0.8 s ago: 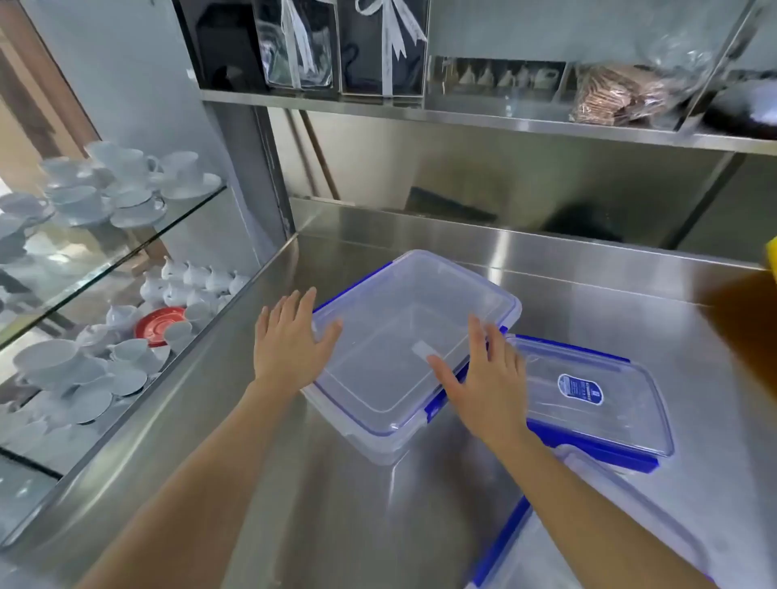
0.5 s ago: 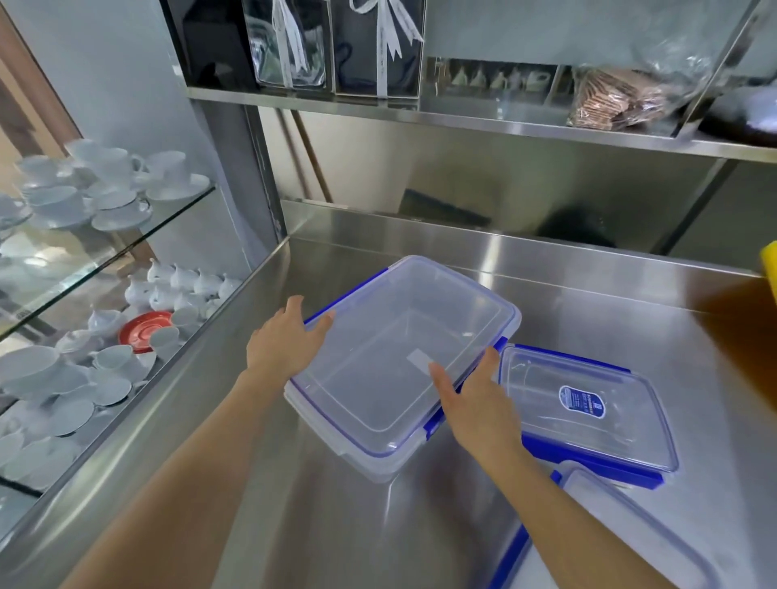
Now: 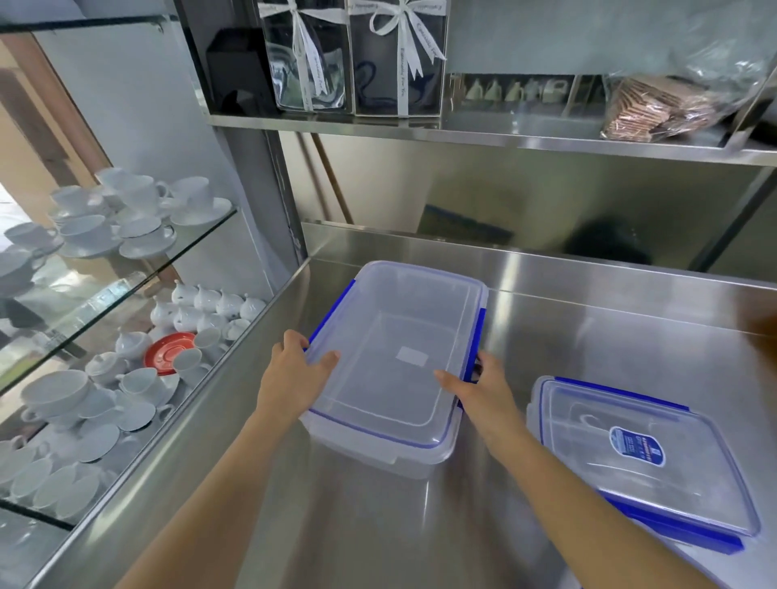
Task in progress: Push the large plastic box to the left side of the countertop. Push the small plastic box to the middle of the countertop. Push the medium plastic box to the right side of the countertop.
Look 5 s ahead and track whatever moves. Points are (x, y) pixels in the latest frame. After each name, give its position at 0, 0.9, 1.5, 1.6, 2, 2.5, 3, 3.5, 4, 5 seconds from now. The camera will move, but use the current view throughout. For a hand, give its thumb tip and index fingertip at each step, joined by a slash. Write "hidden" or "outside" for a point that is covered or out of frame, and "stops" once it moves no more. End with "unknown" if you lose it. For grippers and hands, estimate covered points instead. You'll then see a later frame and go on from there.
large clear plastic box with blue clips: (398, 358) (377, 302) (363, 301) stops
small clear plastic box with blue label: (639, 455) (639, 455) (639, 455) (639, 455) (629, 442) (595, 388) (563, 360) (534, 309) stops
medium clear plastic box with blue clips: outside outside outside outside outside outside outside outside outside (610, 513)
left hand: (335, 351)/(309, 349) (320, 301)/(308, 288) (524, 369)/(485, 322) (576, 424)/(523, 346) (593, 492)/(527, 378) (598, 432)/(562, 384) (557, 410)/(545, 362) (522, 342)/(515, 306) (543, 360)/(517, 327) (607, 530)/(578, 497)
right hand: (435, 373)/(458, 350) (413, 298)/(432, 290) (503, 349)/(523, 322) (540, 367)/(561, 335) (626, 404)/(641, 382) (624, 434)/(624, 378) (590, 439)/(597, 347) (546, 362)/(567, 302) (565, 375)/(572, 322) (686, 466)/(678, 445)

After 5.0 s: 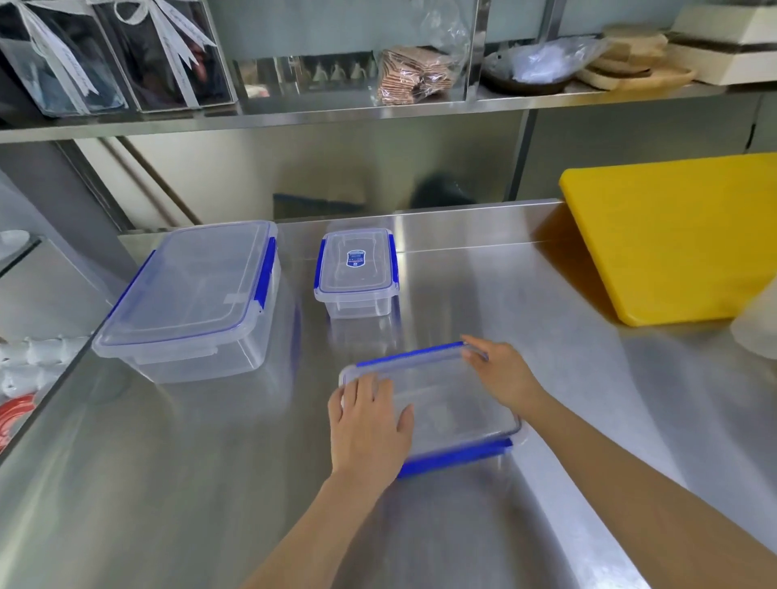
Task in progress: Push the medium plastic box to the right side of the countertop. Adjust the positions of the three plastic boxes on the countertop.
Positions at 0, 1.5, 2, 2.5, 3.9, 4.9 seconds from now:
small clear plastic box with blue label: (357, 268) (357, 268) (357, 268) (357, 268) (368, 267) (373, 253)
medium clear plastic box with blue clips: (431, 407) (465, 306) (453, 260) (455, 256) (516, 253) (516, 253)
left hand: (407, 416)/(389, 401) (446, 358)/(425, 347) (446, 283)/(437, 258) (444, 272)/(428, 270) (354, 270)/(344, 261) (167, 270)/(131, 274)
right hand: (463, 349)/(464, 337) (478, 349)/(491, 286) (471, 293)/(478, 256) (465, 273)/(477, 248) (386, 269)/(399, 259) (263, 267)/(289, 255)

